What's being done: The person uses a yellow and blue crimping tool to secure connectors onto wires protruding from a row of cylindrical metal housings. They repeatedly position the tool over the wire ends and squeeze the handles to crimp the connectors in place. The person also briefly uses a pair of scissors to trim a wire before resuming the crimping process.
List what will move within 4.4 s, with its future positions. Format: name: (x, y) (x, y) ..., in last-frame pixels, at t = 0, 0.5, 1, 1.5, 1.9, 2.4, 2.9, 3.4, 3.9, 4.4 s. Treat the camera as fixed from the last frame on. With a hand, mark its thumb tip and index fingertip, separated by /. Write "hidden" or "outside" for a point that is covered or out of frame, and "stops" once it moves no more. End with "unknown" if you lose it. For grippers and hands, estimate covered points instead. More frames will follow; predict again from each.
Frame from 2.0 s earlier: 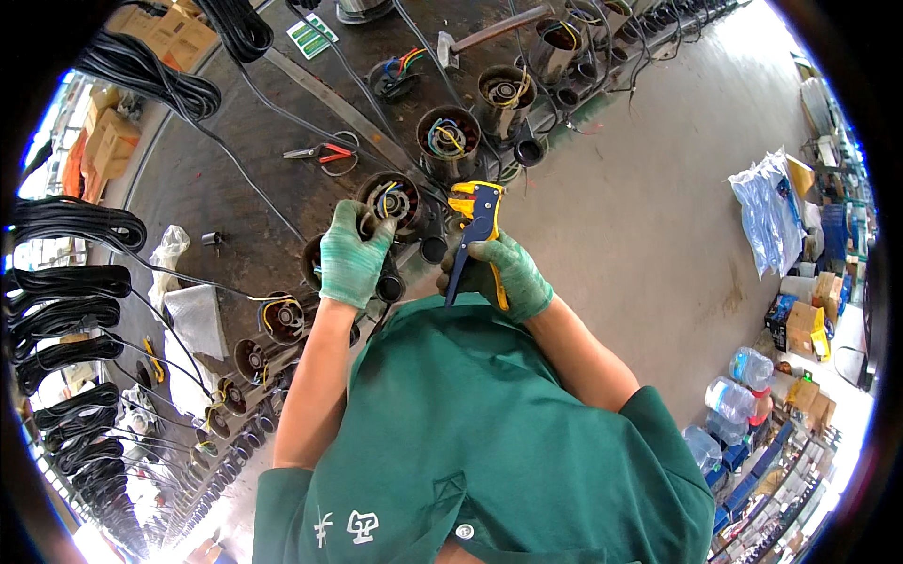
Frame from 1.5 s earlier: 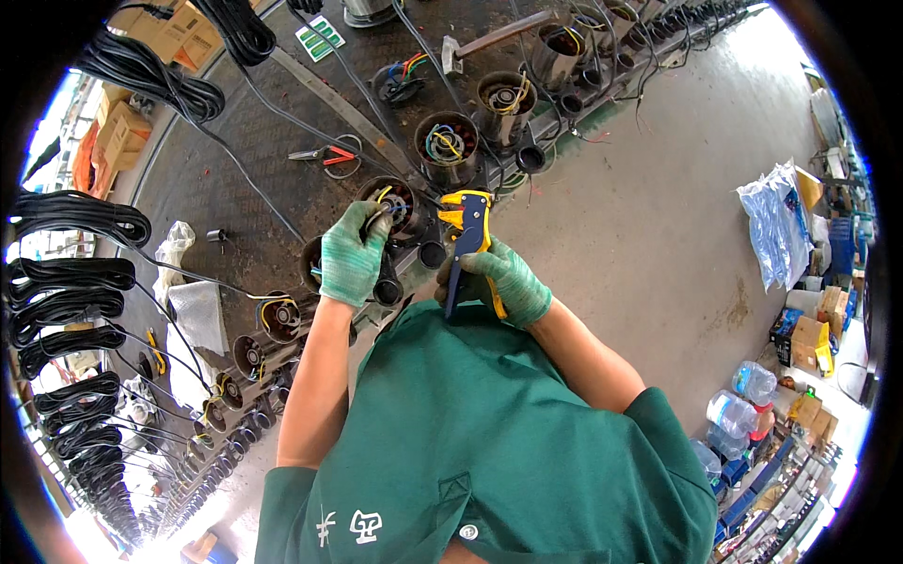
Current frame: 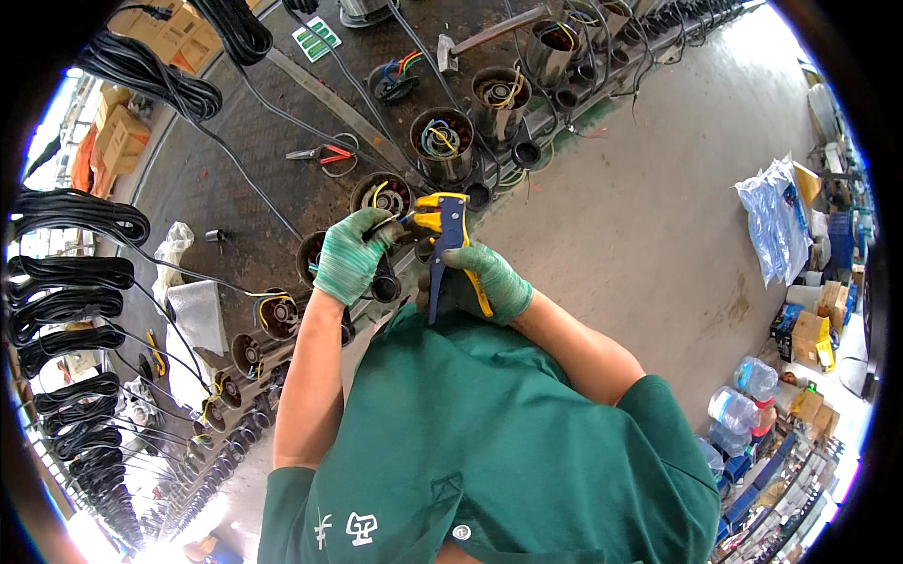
yellow and blue crimping tool: (451, 231) (472, 217) (451, 223) (443, 222) (438, 183) (429, 183) (453, 205) (435, 230) (451, 235) (521, 247)
left hand: (394, 232)/(391, 220) (386, 205)/(368, 205) (390, 217)/(388, 210) (392, 220)/(389, 211) (394, 231)/(394, 216) (393, 223)/(387, 204) (388, 219)/(386, 210) (390, 218)/(389, 212) (392, 220)/(392, 216) (407, 152)/(404, 127)
right hand: (447, 255)/(425, 251) (462, 241)/(446, 230) (444, 250)/(427, 238) (436, 249)/(420, 240) (415, 230)/(420, 180) (410, 227)/(413, 183) (442, 238)/(432, 221) (422, 261)/(417, 258) (439, 259)/(428, 259) (499, 267)/(492, 258)

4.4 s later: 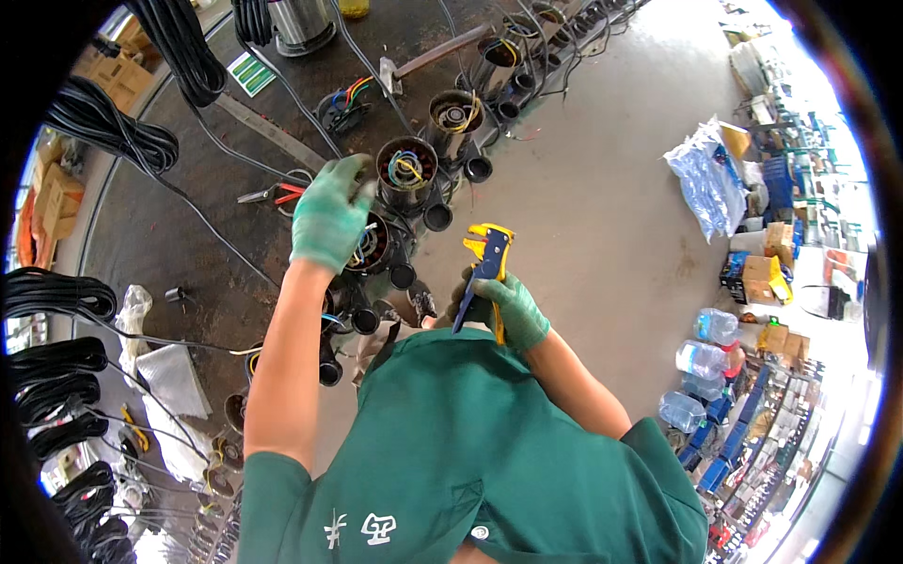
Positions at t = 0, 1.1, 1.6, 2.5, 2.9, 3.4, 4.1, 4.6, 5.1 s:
yellow and blue crimping tool: (491, 259) (454, 209) (449, 202) (481, 194) stops
left hand: (372, 186)/(365, 161) (399, 197)/(399, 189) (399, 201)/(402, 191) (409, 185)/(387, 169) (418, 190)/(420, 176) (410, 194)/(425, 179) stops
right hand: (475, 283)/(464, 274) (448, 225)/(430, 226) (443, 213)/(427, 223) (476, 207)/(456, 213) (468, 213)/(452, 217) (475, 213)/(453, 222) (480, 208)/(461, 222) stops

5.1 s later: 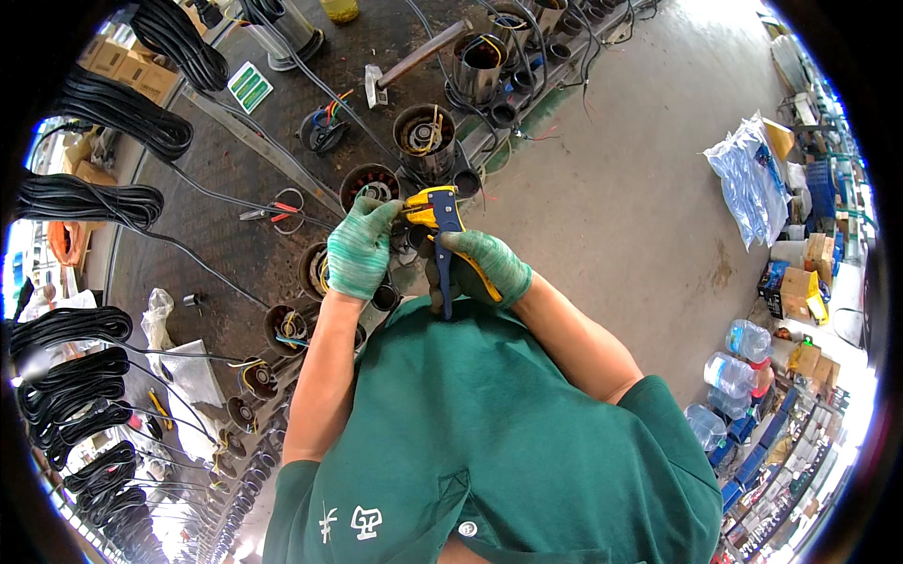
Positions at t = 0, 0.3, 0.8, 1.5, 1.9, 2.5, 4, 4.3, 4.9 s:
yellow and blue crimping tool: (446, 221) (445, 220) (468, 211) (476, 209) (438, 242) (419, 242) (513, 184) (497, 179) (486, 179)
left hand: (384, 225)/(400, 203) (387, 223)/(399, 205) (388, 219)/(392, 201) (359, 218)/(359, 206) (378, 231)/(376, 220) (377, 231)/(375, 221) (410, 153)/(405, 142) (433, 173)/(434, 161) (434, 180)/(436, 167)
right hand: (448, 236)/(428, 253) (443, 234)/(428, 254) (466, 220)/(440, 229) (466, 222)/(449, 227) (427, 263)/(417, 264) (409, 254)/(393, 264) (505, 197)/(481, 205) (492, 192)/(472, 202) (482, 194)/(463, 205)

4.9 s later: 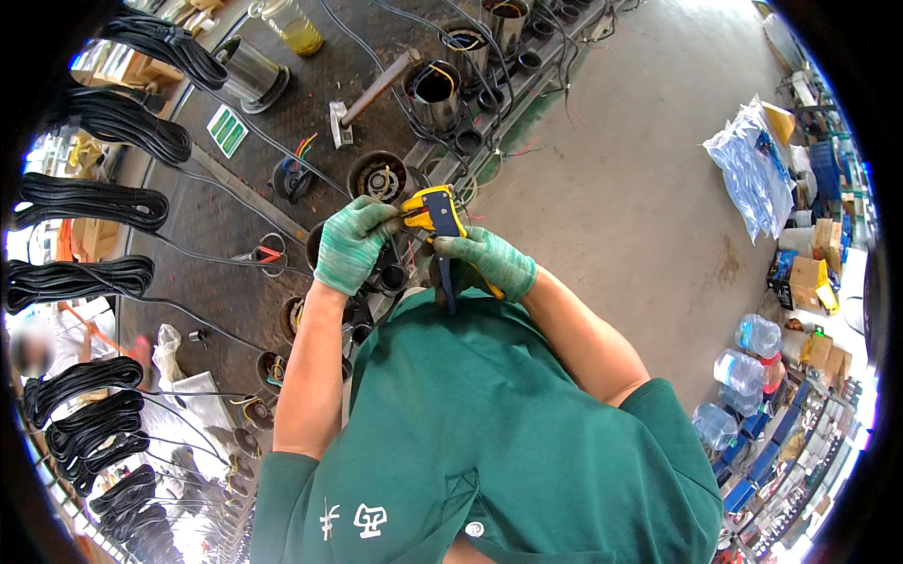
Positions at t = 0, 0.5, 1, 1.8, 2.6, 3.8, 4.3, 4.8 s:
yellow and blue crimping tool: (443, 223) (456, 217) (464, 218) (439, 219) (460, 213) (442, 212) (426, 216) (424, 217)
left hand: (395, 225)/(397, 212) (400, 219)/(399, 209) (396, 194)/(380, 179) (389, 211)/(392, 198) (394, 212)/(393, 201) (387, 208)/(389, 198) (380, 208)/(381, 197) (380, 210)/(380, 200)
right hand: (436, 241)/(425, 249) (452, 231)/(435, 244) (455, 235)/(441, 239) (430, 237)/(415, 241) (448, 225)/(431, 236) (437, 228)/(426, 236) (420, 235)/(407, 244) (411, 238)/(399, 245)

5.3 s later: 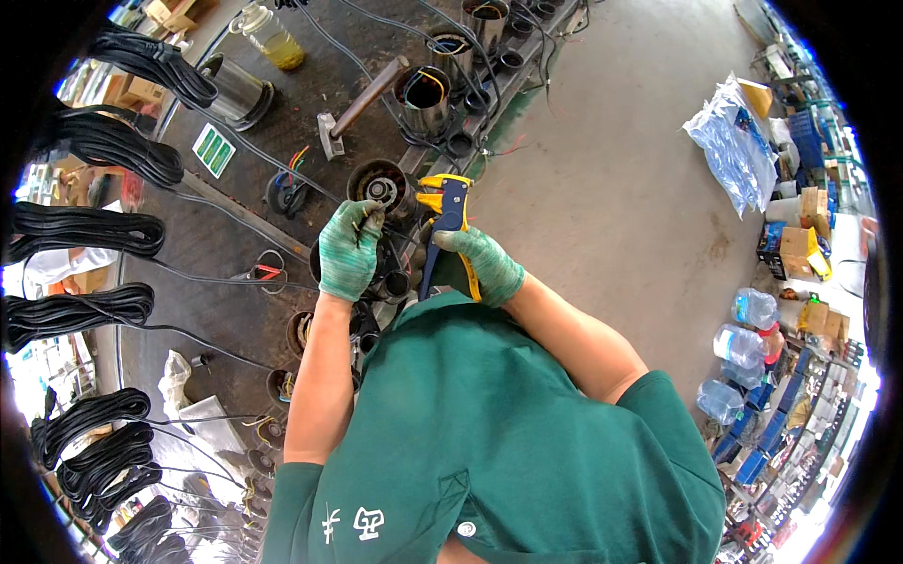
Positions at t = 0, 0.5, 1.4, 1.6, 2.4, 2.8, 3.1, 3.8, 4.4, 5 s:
yellow and blue crimping tool: (451, 211) (509, 181) (512, 101) (507, 103) (489, 109) (489, 106) (505, 107) (505, 111) (498, 118) (492, 127)
left hand: (379, 215)/(379, 208) (380, 182)/(353, 157) (438, 108)/(433, 100) (430, 112)/(426, 105) (449, 119)/(446, 108) (448, 116)/(443, 107) (449, 113)/(445, 106) (406, 103)/(399, 96) (423, 126)/(421, 113) (414, 120)/(412, 109)
right hand: (439, 234)/(424, 234) (492, 207)/(484, 196) (516, 120)/(503, 124) (508, 125)/(494, 129) (489, 117)/(482, 138) (492, 116)/(491, 135) (503, 117)/(488, 131) (504, 125)/(490, 136) (494, 132)/(485, 144) (488, 144)/(479, 152)

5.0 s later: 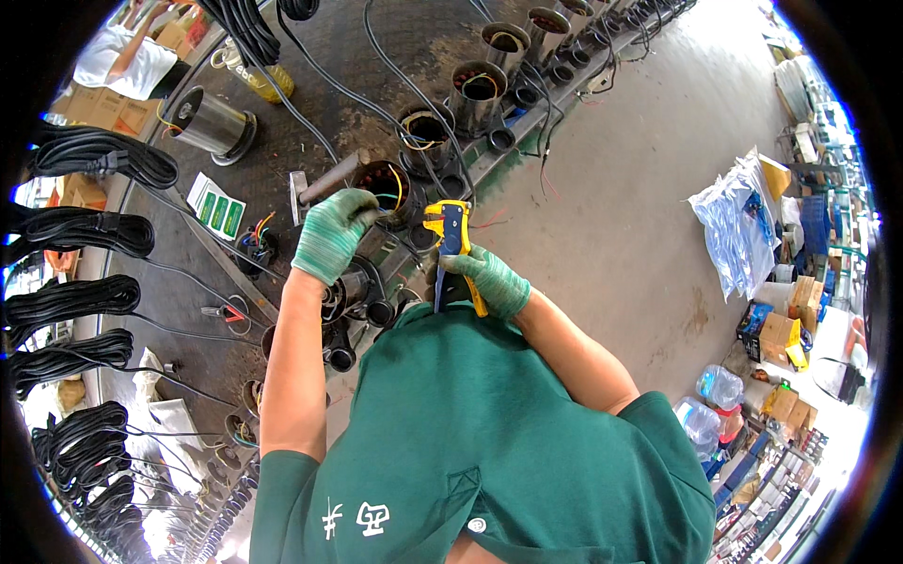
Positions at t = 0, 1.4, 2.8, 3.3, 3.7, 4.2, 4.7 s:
yellow and blue crimping tool: (451, 235) (451, 237) (441, 235) (496, 210) (507, 195) (493, 196) (468, 180)
left hand: (374, 214)/(374, 201) (385, 216)/(385, 199) (390, 223)/(390, 214) (399, 160)/(397, 133) (411, 163)/(410, 150) (411, 161)/(414, 150) (409, 163)/(418, 150)
right hand: (440, 259)/(433, 259) (439, 249)/(421, 254) (430, 238)/(411, 247) (487, 217)/(464, 226) (500, 202)/(479, 221) (484, 209)/(473, 217) (457, 200)/(444, 201)

